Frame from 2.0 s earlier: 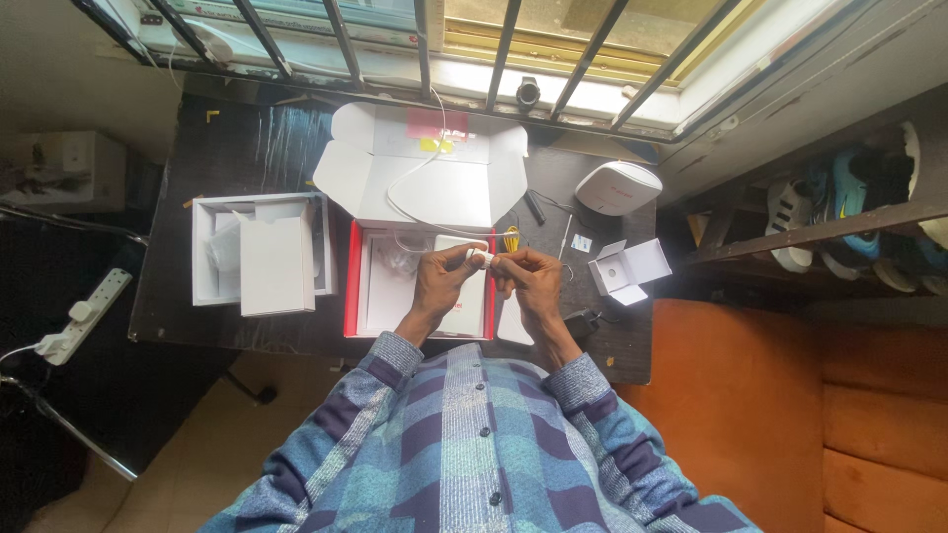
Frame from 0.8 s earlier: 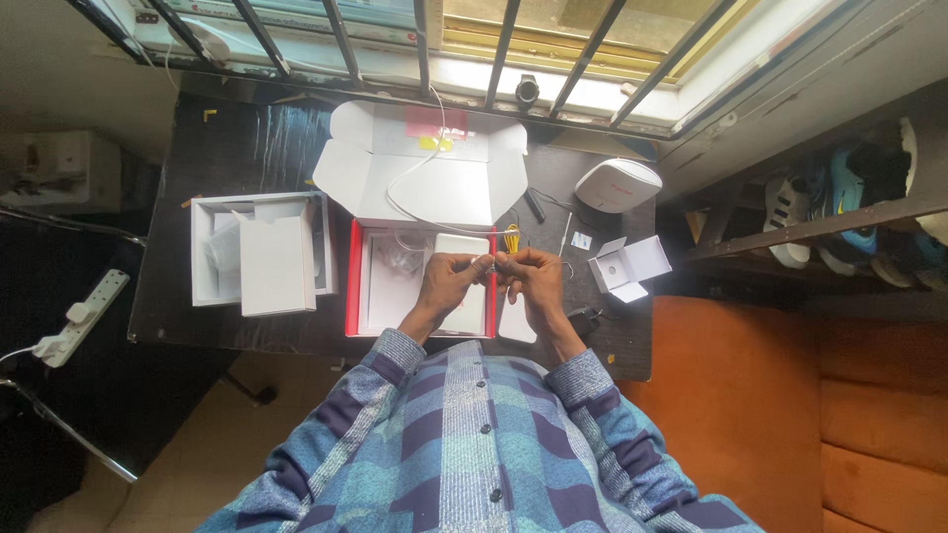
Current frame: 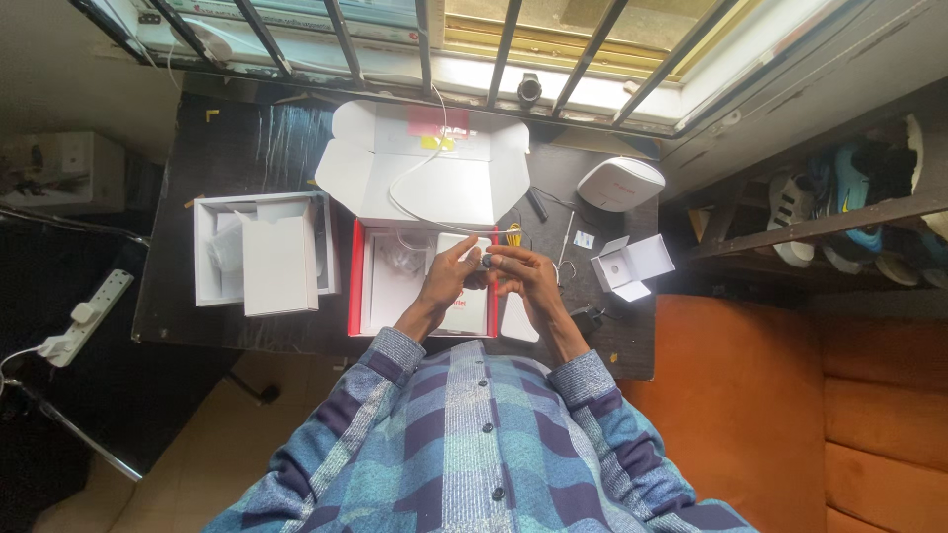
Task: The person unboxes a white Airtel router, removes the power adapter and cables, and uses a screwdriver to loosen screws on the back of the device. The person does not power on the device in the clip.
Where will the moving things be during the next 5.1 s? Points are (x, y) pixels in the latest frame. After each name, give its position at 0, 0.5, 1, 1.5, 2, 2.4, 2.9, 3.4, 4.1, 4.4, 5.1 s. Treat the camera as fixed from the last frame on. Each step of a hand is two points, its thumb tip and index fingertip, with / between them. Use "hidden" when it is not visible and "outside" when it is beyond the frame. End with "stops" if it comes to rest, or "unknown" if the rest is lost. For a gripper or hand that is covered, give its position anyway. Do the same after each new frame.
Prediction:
small white cable gland connector: (487, 259) (489, 257) (488, 256) (483, 258) (475, 254) (484, 256) (510, 253) (511, 260) (480, 252) (476, 257) (490, 249)
left hand: (478, 248)/(483, 244) (482, 250)/(497, 236) (482, 244)/(497, 237) (482, 253)/(492, 238) (473, 263)/(476, 245) (479, 257)/(488, 250) (458, 251)/(461, 245) (469, 272)/(471, 253) (480, 264)/(470, 245) (471, 243)/(476, 252) (492, 253)/(493, 232)
right hand: (496, 259)/(489, 252) (499, 258)/(490, 253) (503, 255)/(489, 249) (489, 267)/(485, 249) (485, 262)/(486, 252) (504, 253)/(498, 247) (520, 259)/(518, 252) (519, 253)/(506, 243) (490, 264)/(488, 241) (483, 266)/(482, 245) (507, 241)/(491, 239)

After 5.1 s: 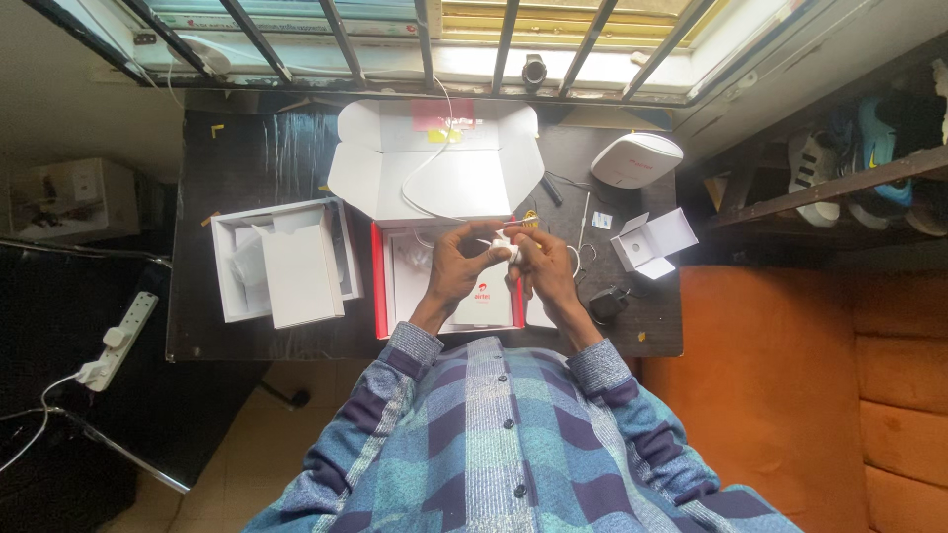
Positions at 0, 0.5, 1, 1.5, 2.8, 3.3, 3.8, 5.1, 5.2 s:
small white cable gland connector: (504, 246) (499, 240) (502, 246) (495, 243) (483, 257) (475, 265) (474, 276) (532, 260) (538, 263)
left hand: (507, 250)/(505, 228) (493, 248)/(494, 229) (497, 254)/(497, 233) (489, 245)/(490, 234) (484, 260)/(486, 248) (474, 268)/(475, 255) (472, 283)/(478, 266) (536, 265)/(542, 251) (540, 268)/(545, 251)
right hand: (520, 236)/(503, 235) (507, 248)/(506, 240) (524, 226)/(509, 265) (503, 244)/(501, 243) (495, 249)/(488, 279) (492, 253)/(481, 291) (491, 265)/(482, 295) (545, 252)/(523, 267) (556, 249)/(531, 272)

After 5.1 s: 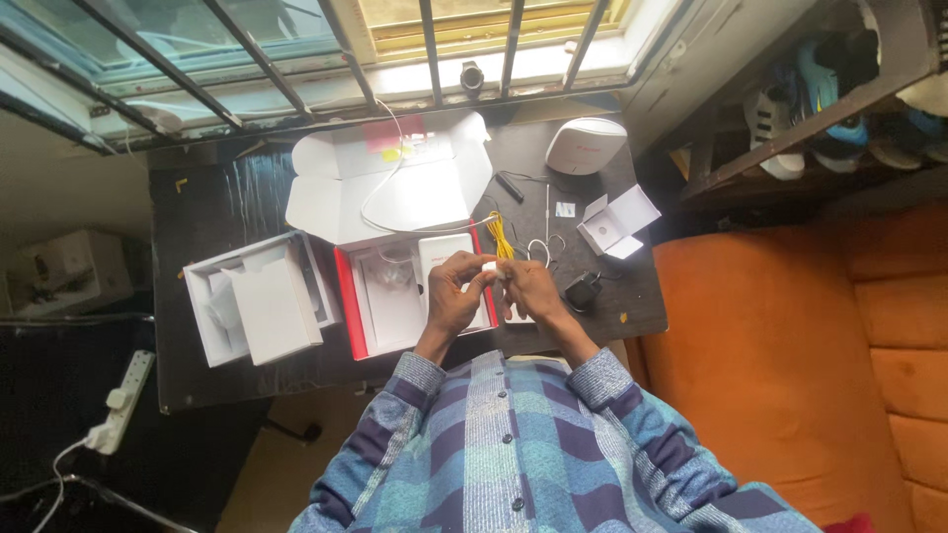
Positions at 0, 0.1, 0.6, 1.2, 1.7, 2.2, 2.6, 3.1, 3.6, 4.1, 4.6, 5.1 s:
small white cable gland connector: (492, 268) (498, 270) (502, 275) (493, 281) (469, 283) (463, 283) (458, 271) (440, 273) (414, 257) (405, 265) (397, 272) (390, 279)
left hand: (494, 273)/(498, 258) (498, 275)/(501, 258) (505, 277)/(506, 264) (479, 273)/(493, 278) (453, 262)/(474, 291) (454, 262)/(465, 295) (449, 264)/(461, 275) (433, 272)/(439, 266) (404, 289)/(410, 290) (390, 304)/(393, 296) (397, 297)/(399, 290) (402, 306)/(387, 282)
right hand: (505, 258)/(487, 276) (516, 253)/(496, 279) (516, 268)/(516, 276) (503, 283)/(504, 272) (479, 288)/(479, 277) (473, 287)/(475, 274) (466, 282)/(462, 261) (441, 279)/(441, 265) (415, 263)/(423, 249) (398, 250)/(400, 243) (388, 290)/(384, 283) (404, 261)/(410, 263)

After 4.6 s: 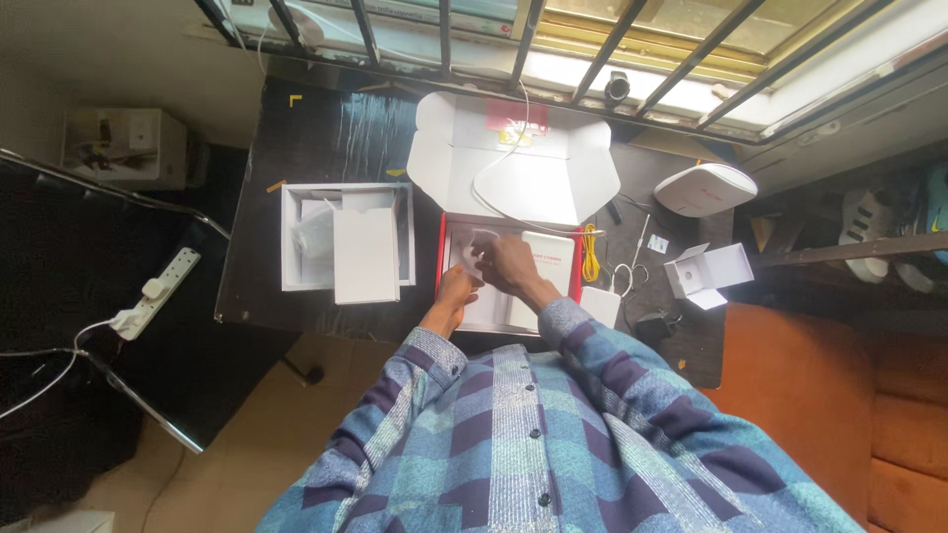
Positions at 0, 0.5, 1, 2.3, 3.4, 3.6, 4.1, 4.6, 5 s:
small clear plastic bag: (477, 253) (476, 259) (481, 254) (492, 241) stops
white square adapter with short lead: (600, 306) (600, 306) (600, 306) (600, 306) (600, 306) (600, 306) (614, 306) (615, 301) (628, 295)
left hand: (474, 274)/(474, 266) (476, 284)/(464, 255) (476, 275)/(483, 241) (473, 253)/(466, 252) (500, 253)/(494, 266) (522, 277)/(512, 277) (555, 275)/(549, 279) (566, 295)/(561, 300) (549, 291)/(544, 294)
right hand: (480, 264)/(477, 256) (497, 241)/(501, 245) (483, 242)/(485, 249) (517, 237)/(526, 243) (578, 246)/(581, 245) (584, 285)/(590, 281) (613, 313)/(624, 311) (597, 318)/(599, 333) (621, 322)/(616, 323)

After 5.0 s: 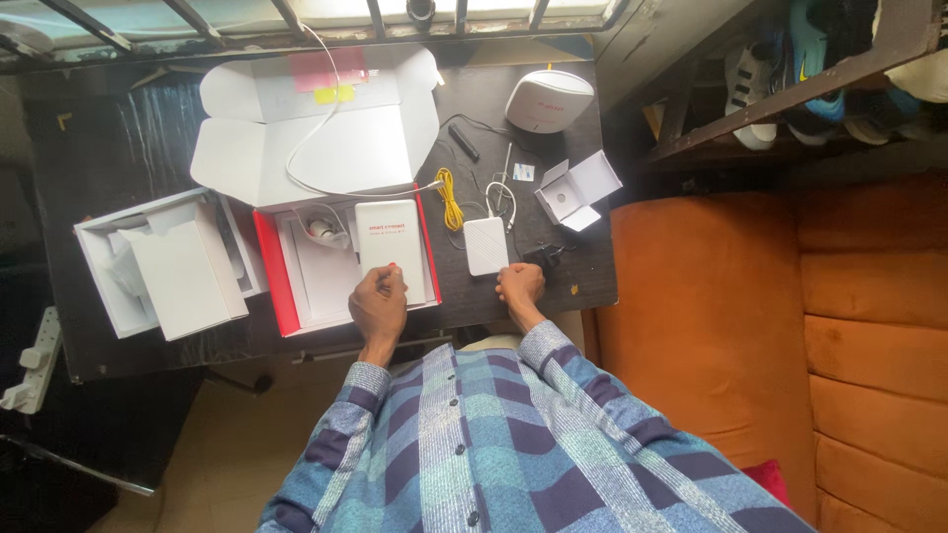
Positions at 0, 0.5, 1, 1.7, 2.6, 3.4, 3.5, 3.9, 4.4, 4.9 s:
white Airtel router: (391, 249) (393, 254) (395, 242) (409, 235) (392, 252) (420, 249) (397, 250) (309, 265) (330, 262) (342, 293)
long white cable: (287, 169) (287, 169) (287, 169) (287, 169) (287, 169) (287, 169) (287, 169) (295, 167) (467, 65) (405, 111)
left hand: (397, 270)/(396, 273) (381, 274)/(365, 275) (375, 252)/(367, 236) (366, 254)/(361, 238) (377, 276)/(358, 239) (405, 278)/(393, 241) (386, 273)/(383, 243) (294, 269)/(299, 251) (315, 265)/(322, 251) (330, 296)/(332, 284)
right hand: (505, 271)/(502, 272) (420, 265)/(421, 249) (430, 282)/(409, 249) (422, 253)/(414, 227) (389, 282)/(394, 243) (418, 278)/(424, 255) (415, 263)/(413, 247) (395, 208)/(399, 187) (488, 124)/(491, 126) (424, 202)/(438, 179)

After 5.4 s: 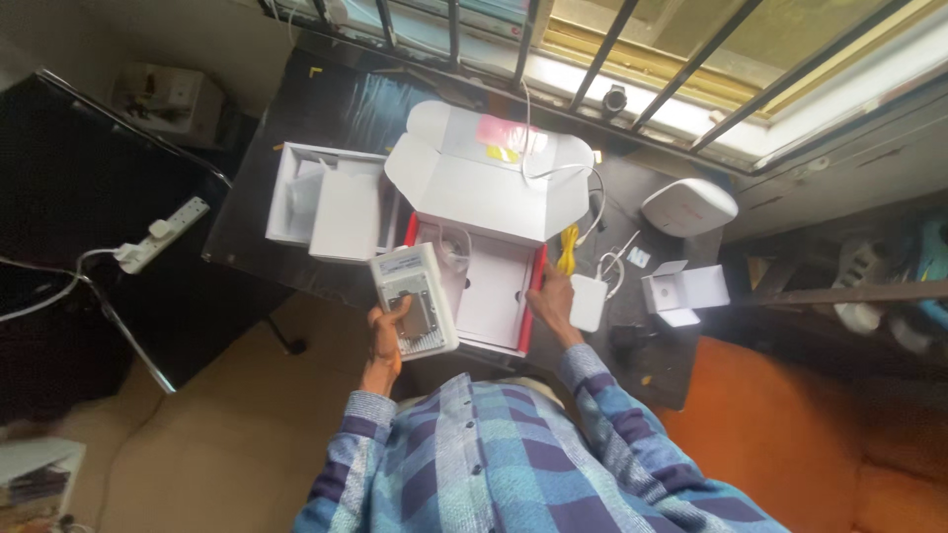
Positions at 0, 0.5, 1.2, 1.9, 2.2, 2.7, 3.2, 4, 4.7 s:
white Airtel router: (415, 302) (368, 307) (484, 299) (548, 299) (533, 296) (463, 340) (460, 316) (475, 307) (483, 322)
red and white cardboard box: (478, 241) (469, 248) (469, 248) (469, 248) (469, 248) (482, 243) (503, 227) (515, 215) (500, 239)
small clear plastic bag: (452, 249) (427, 274) (572, 285) (659, 286) stops
left hand: (406, 299)/(410, 294) (359, 304)/(369, 296) (479, 293)/(487, 288) (546, 294)/(547, 288) (531, 288)/(533, 285) (454, 331)/(465, 327) (451, 310)/(453, 302) (462, 305)/(470, 295) (468, 323)/(474, 309)
right hand: (533, 289)/(537, 260) (450, 275)/(454, 271) (604, 285)/(604, 285) (678, 294)/(686, 288) (618, 250)/(622, 251) (569, 199)/(558, 197) (641, 179)/(583, 181) (597, 220)/(605, 208) (540, 298)/(557, 269)

